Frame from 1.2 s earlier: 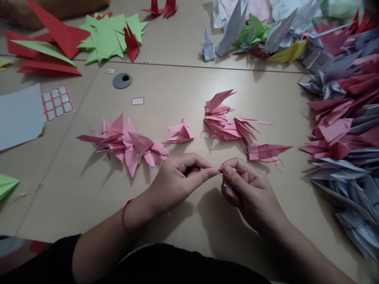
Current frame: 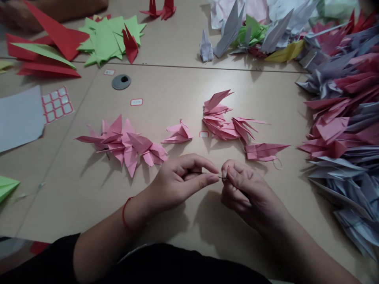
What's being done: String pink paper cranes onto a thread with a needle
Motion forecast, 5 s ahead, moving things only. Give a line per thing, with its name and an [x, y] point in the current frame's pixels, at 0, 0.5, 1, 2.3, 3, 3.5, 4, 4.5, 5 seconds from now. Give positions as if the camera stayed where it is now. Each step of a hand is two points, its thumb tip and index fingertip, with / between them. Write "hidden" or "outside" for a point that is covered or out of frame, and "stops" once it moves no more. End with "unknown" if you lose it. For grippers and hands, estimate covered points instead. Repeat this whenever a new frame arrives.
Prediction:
dark thread: [221, 177] [213, 181] [219, 172] [215, 169] [213, 164] [213, 164] [215, 170] [203, 165] hidden
needle with white thread loop: hidden hidden hidden hidden hidden hidden hidden [207, 169] [197, 164]
left hand: [221, 177]/[218, 175] [216, 176]/[212, 181] [208, 178]/[214, 177] [216, 174]/[218, 179] [215, 171]/[217, 178] [214, 169]/[212, 156] [217, 168]/[218, 172] [205, 158]/[201, 165] [196, 154]/[193, 161]
right hand: [225, 166]/[227, 178] [210, 179]/[217, 188] [226, 162]/[229, 176] [219, 171]/[216, 169] [219, 176]/[210, 172] [220, 179]/[212, 175] [219, 176]/[212, 168] [277, 182]/[276, 166] unknown

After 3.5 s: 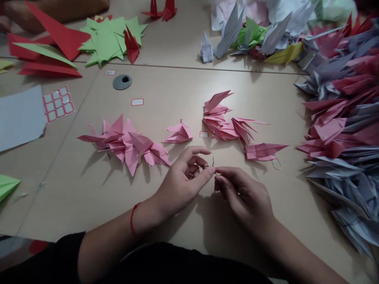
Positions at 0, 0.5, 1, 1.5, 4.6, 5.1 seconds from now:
dark thread: [213, 163] [215, 169] [203, 164] hidden hidden hidden
needle with white thread loop: hidden hidden [207, 168] [198, 163] stops
left hand: [214, 168]/[213, 155] [217, 167]/[218, 172] [205, 158]/[201, 165] [196, 154]/[193, 161] [193, 156]/[193, 161] [194, 156]/[194, 162]
right hand: [220, 178]/[212, 174] [219, 175]/[212, 168] [276, 181]/[275, 165] unknown

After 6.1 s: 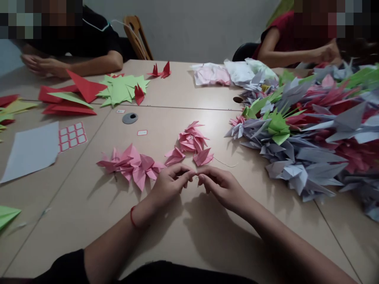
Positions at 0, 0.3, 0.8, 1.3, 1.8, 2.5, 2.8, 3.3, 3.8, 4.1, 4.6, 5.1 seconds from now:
dark thread: hidden [197, 177] [198, 175] [196, 175] [182, 187] [187, 181] [200, 178] [201, 182] [193, 182] [195, 182] [203, 181] [205, 184]
needle with white thread loop: hidden hidden hidden hidden [194, 174] [203, 174] [207, 178] [203, 180] [205, 181] [205, 180] hidden hidden
single pink paper crane: [175, 157] [175, 157] [175, 157] [175, 157] [178, 154] [181, 152] [190, 169] [192, 172] [188, 168] [189, 170] [194, 173] [196, 177]
left hand: [195, 172]/[194, 176] [196, 174]/[196, 180] [196, 173]/[198, 180] [194, 174]/[197, 182] [175, 154]/[178, 147] [178, 156]/[180, 156] [180, 178]/[189, 172] [181, 184]/[188, 177] [178, 179]/[188, 175] [183, 181]/[184, 174] [184, 183]/[188, 178] [185, 188]/[194, 184]
right hand: [199, 177]/[195, 181] [200, 177]/[196, 185] [200, 181]/[193, 177] [201, 177]/[195, 175] [197, 176]/[194, 181] [207, 174]/[205, 177] [213, 184]/[205, 178] [207, 186]/[203, 187] [205, 180]/[201, 185] [208, 180]/[201, 182] [207, 182]/[200, 182] [205, 183]/[200, 190]

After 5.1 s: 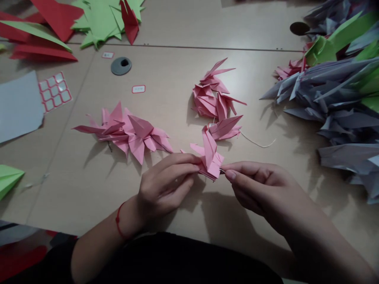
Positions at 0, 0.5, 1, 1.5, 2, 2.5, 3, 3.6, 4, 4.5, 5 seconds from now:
dark thread: [222, 171] [218, 169] [208, 174] [209, 166] [208, 167] [209, 167] [209, 165] [209, 167] [203, 159] [217, 165] [206, 166]
needle with white thread loop: hidden hidden [209, 172] [219, 171] [210, 173] [208, 171] [213, 170] [208, 171] [217, 165] [218, 165] [220, 164]
single pink paper crane: [210, 159] [208, 156] [200, 158] [199, 154] [198, 154] [198, 154] [197, 152] [198, 153] [191, 145] [202, 152] [192, 143]
left hand: [192, 172]/[205, 172] [210, 186]/[206, 156] [203, 172]/[200, 162] [199, 168]/[194, 160] [200, 169]/[194, 162] [200, 169]/[192, 161] [200, 167]/[194, 159] [201, 170]/[194, 162] [194, 164]/[188, 153] [202, 174]/[198, 159] [197, 164]/[190, 151]
right hand: [222, 171]/[213, 177] [222, 172]/[211, 177] [216, 185]/[205, 188] [237, 186]/[222, 178] [221, 196]/[207, 175] [218, 196]/[212, 173] [225, 190]/[216, 170] [218, 189]/[211, 173] [227, 171]/[221, 172] [217, 175]/[211, 159] [230, 170]/[222, 168]

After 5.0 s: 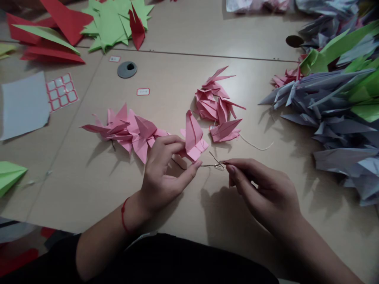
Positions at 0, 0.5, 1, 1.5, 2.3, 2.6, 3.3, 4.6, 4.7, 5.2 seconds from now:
dark thread: [207, 166] [216, 167] [227, 170] [212, 166] [191, 162] hidden hidden [211, 171] [211, 170] [214, 174]
needle with white thread loop: [221, 164] [232, 165] [250, 169] [217, 163] [217, 166] [213, 172] [210, 166] [219, 167] [218, 168] [213, 169]
single pink paper crane: [194, 143] [200, 149] [207, 156] [204, 140] [195, 140] stops
left hand: [199, 163]/[193, 151] [205, 176]/[217, 163] [219, 181]/[228, 183] [198, 151]/[200, 137] [206, 165]/[204, 155] [208, 168]/[206, 176] [215, 173]/[215, 157] [210, 167]/[210, 176] [208, 164]/[210, 172] [211, 182]/[219, 178]
right hand: [230, 169]/[222, 168] [246, 174]/[237, 171] [254, 175]/[253, 179] [232, 167]/[227, 165] [225, 170]/[224, 173] [218, 179]/[214, 170] [209, 181]/[204, 178] [220, 179]/[218, 187] [218, 178]/[216, 188] [219, 181]/[217, 189]

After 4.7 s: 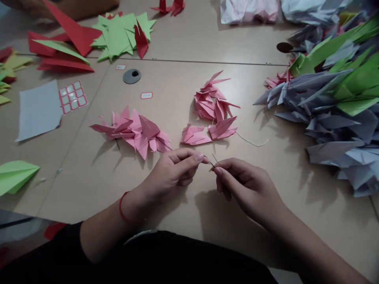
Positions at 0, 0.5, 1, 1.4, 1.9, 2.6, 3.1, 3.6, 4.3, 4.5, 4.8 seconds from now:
dark thread: [208, 161] [212, 165] [213, 168] [212, 163] [209, 164] [211, 170] [176, 152] [175, 152] [209, 163] stops
needle with white thread loop: [216, 159] [211, 162] [218, 156] [211, 160] [224, 158] [210, 163] [208, 165] [210, 160] [218, 155] [221, 154] [216, 158]
left hand: [206, 155]/[208, 163] [210, 173]/[216, 169] [211, 172]/[212, 174] [211, 171]/[211, 175] [209, 166]/[208, 172] [210, 169]/[211, 174] [210, 169]/[211, 175] [209, 168]/[208, 170] [206, 165]/[207, 168] [206, 165]/[208, 168] [206, 168]/[209, 171]
right hand: [216, 168]/[214, 178] [217, 172]/[215, 180] [220, 170]/[216, 173] [215, 173]/[212, 179] [221, 173]/[213, 165] [219, 176]/[206, 169] [215, 175]/[209, 176] [216, 172]/[211, 177] [220, 168]/[214, 169] [221, 165]/[213, 166] [215, 163]/[214, 175]

